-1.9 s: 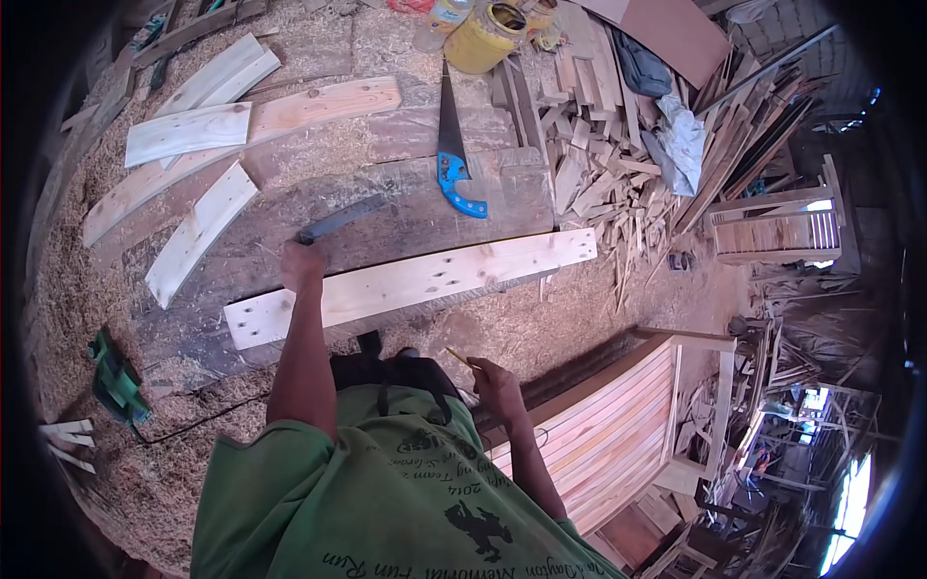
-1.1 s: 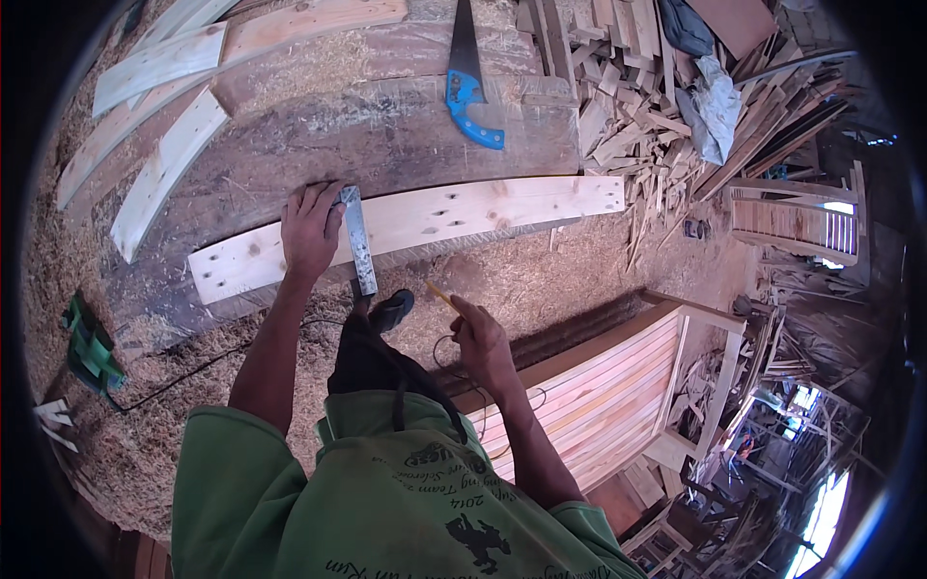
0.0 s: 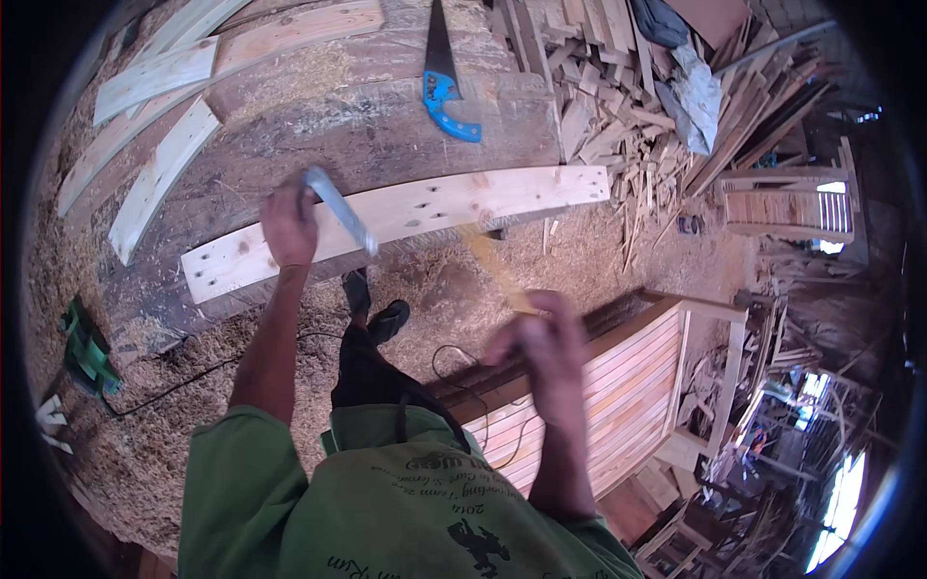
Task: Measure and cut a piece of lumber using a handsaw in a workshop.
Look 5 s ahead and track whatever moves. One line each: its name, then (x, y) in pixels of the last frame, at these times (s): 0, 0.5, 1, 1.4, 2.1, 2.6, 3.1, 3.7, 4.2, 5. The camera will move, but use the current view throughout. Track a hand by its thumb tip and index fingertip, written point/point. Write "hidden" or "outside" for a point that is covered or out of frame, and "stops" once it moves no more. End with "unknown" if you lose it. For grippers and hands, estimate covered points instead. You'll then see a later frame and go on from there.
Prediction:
metal try square: (335, 204) (287, 147) stops
handsaw with blue handle: (440, 69) (440, 69) (440, 69) (434, 75) (647, 127) (616, 135) (618, 140) (586, 104) (562, 87) (620, 131)
long pale wooden plank: (406, 210) (406, 210) (406, 210) (438, 229) (541, 159) (548, 132) (545, 135) (550, 140) (554, 145) (553, 150)
left hand: (308, 189)/(298, 166) (292, 187)/(278, 157) (288, 213)/(275, 172) (317, 275)/(312, 206) (526, 167)/(528, 111) (540, 138)/(526, 94) (532, 106)/(510, 94) (533, 108)/(513, 97) (528, 105)/(511, 100) (527, 106)/(514, 105)
right hand: (527, 321)/(514, 300) outside (847, 405)/(859, 370) (429, 139)/(437, 123) (671, 196)/(668, 189) (620, 188)/(618, 176) (626, 196)/(616, 184) (596, 144)/(588, 140) (571, 113)/(564, 119) (635, 184)/(624, 183)

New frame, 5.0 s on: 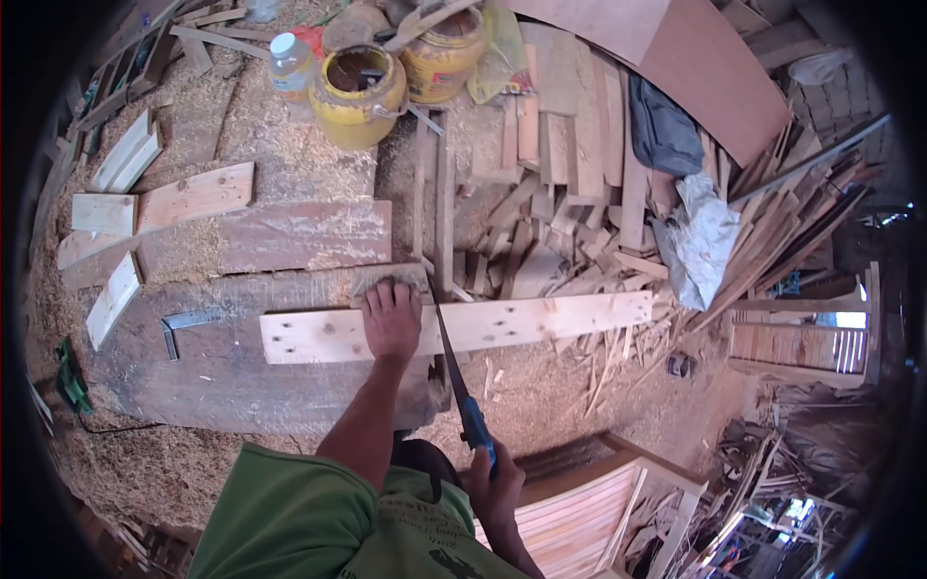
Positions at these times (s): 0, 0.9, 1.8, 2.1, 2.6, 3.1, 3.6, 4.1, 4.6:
handsaw with blue handle: (461, 391) (450, 353) (452, 366) (435, 292) (435, 291) (437, 297) stops
right hand: (478, 446)/(479, 431) (466, 409)/(470, 403) (462, 406)/(465, 400) (444, 340)/(449, 338) (443, 339)/(449, 336) (445, 346)/(449, 344) stops

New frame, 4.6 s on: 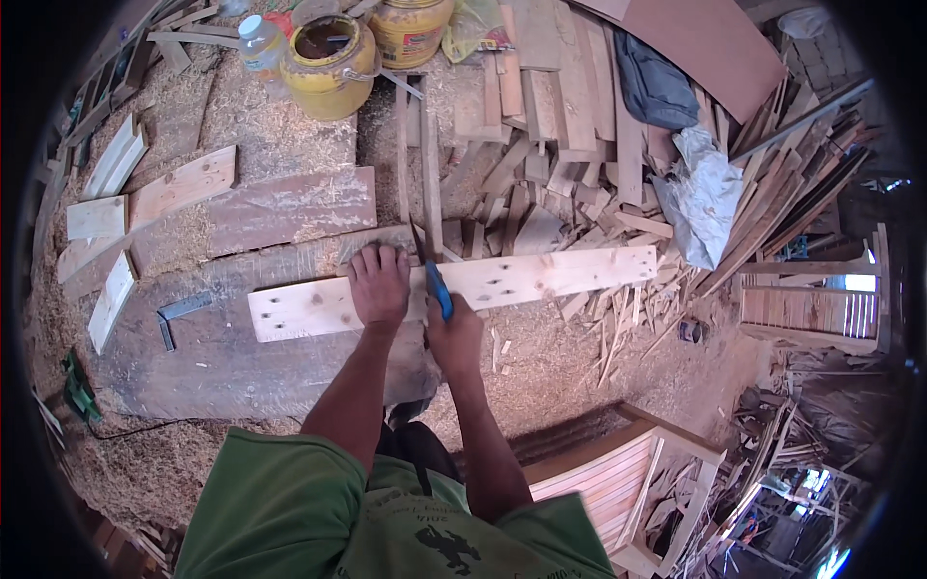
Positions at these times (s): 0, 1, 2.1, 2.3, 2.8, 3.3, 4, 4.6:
handsaw with blue handle: (427, 262) (428, 268) (437, 317) (449, 388) (450, 382) (447, 385) (420, 279) (429, 305)
right hand: (435, 313)/(441, 310) (435, 324)/(443, 320) (447, 377)/(449, 365) (459, 422)/(461, 406) (450, 417)/(458, 397) (449, 417)/(457, 402) (419, 315)/(431, 305) (428, 352)/(437, 345)

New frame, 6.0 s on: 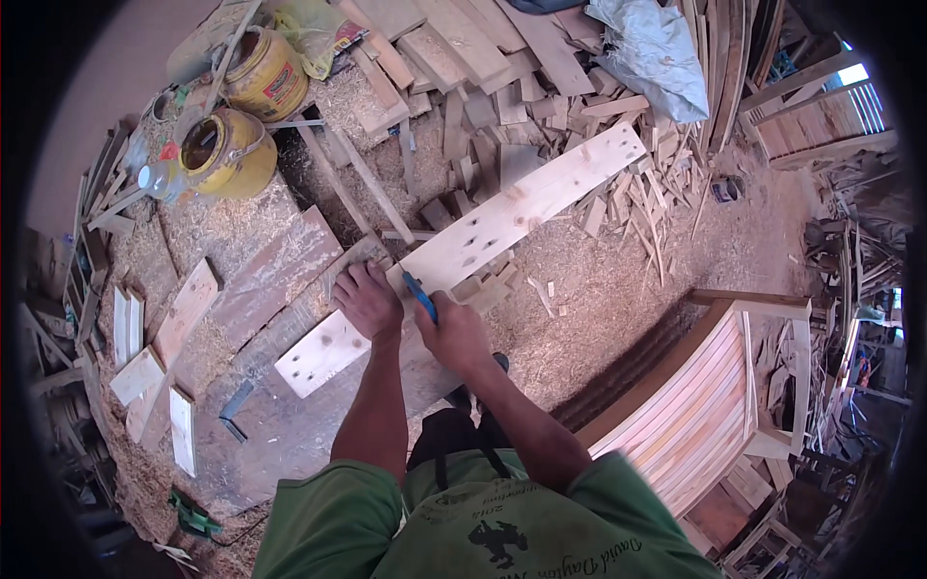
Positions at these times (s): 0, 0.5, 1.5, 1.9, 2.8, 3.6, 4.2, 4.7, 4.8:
handsaw with blue handle: (411, 284) (410, 281) (410, 281) (454, 336) (464, 366) (427, 306) (457, 337) (468, 346) (475, 371)
long pale wooden plank: (458, 253) (455, 254) (457, 254) (459, 255) (465, 257) (454, 258) (477, 265) stops
right hand: (429, 321)/(440, 312) (428, 322)/(438, 307) (430, 323)/(436, 308) (470, 379)/(476, 361) (501, 405)/(508, 396) (460, 353)/(466, 345) (470, 376)/(475, 359) (485, 390)/(489, 375) (503, 409)/(508, 388)

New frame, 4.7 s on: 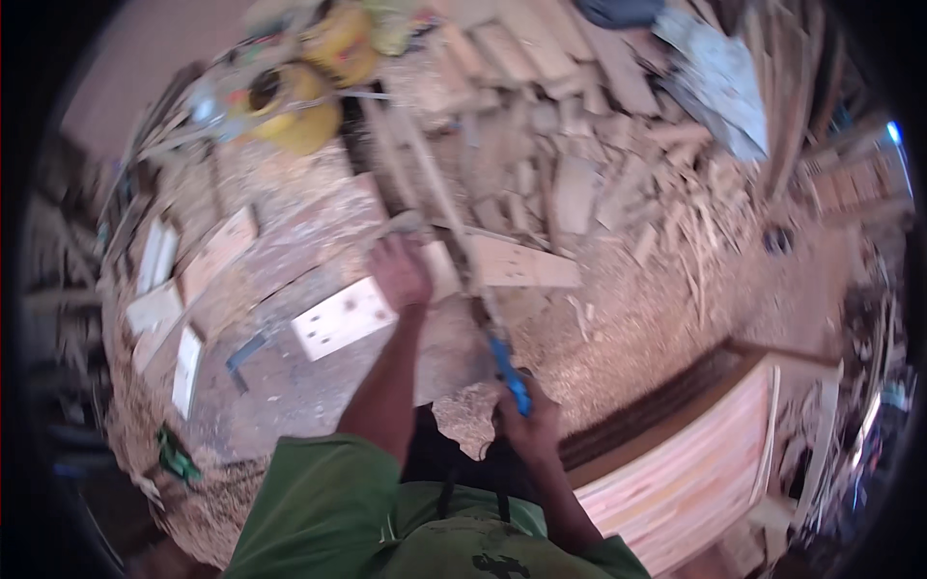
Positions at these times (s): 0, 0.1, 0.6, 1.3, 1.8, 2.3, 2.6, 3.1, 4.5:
handsaw with blue handle: (495, 336) (498, 360) (333, 305) (339, 283) stops
long pale wooden plank: (521, 266) (521, 266) (521, 266) (521, 266) (533, 266) (526, 308) (513, 336) (362, 382) (330, 394)
short pale board with dark nail holes: (372, 304) (377, 301) (342, 351) (153, 289) stops
short pale wooden board: (185, 371) (185, 371) (185, 371) (185, 371) (185, 371) (185, 371) (185, 371) (185, 371) (298, 406)
left hand: (413, 241)/(402, 241) (424, 241)/(407, 238) (380, 357)/(362, 311) (294, 284)/(264, 255) (496, 279)/(494, 236) (492, 343)/(477, 299) (456, 385)/(436, 341) (305, 428)/(271, 389) (293, 422)/(251, 399)
right hand: (504, 391)/(511, 376) (518, 413)/(528, 393) (399, 355)/(397, 323) (406, 354)/(391, 327) (582, 416)/(588, 401) (629, 381)/(631, 362) (682, 470)/(692, 418) unknown

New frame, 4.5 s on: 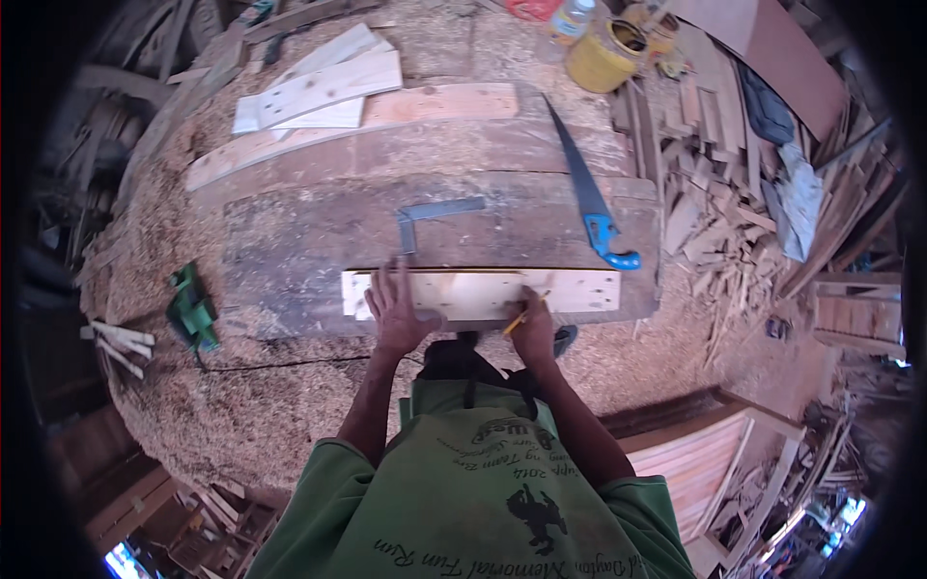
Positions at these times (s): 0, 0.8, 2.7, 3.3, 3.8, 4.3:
yellow pencil: (521, 316) (503, 306) (545, 328) (504, 305) (505, 311) (553, 360)
short pale wooden board: (432, 294) (424, 291) (437, 294) (417, 292) (415, 283) (424, 286)
left hand: (429, 308)/(395, 264) (347, 286)/(336, 274) (363, 268)/(346, 289) (345, 261)/(327, 285) (345, 254)/(324, 277) (421, 309)/(427, 260)
right hand: (509, 308)/(524, 289) (495, 300)/(504, 284) (544, 337)/(550, 334) (510, 325)/(509, 311) (514, 324)/(508, 311) (559, 376)/(559, 363)

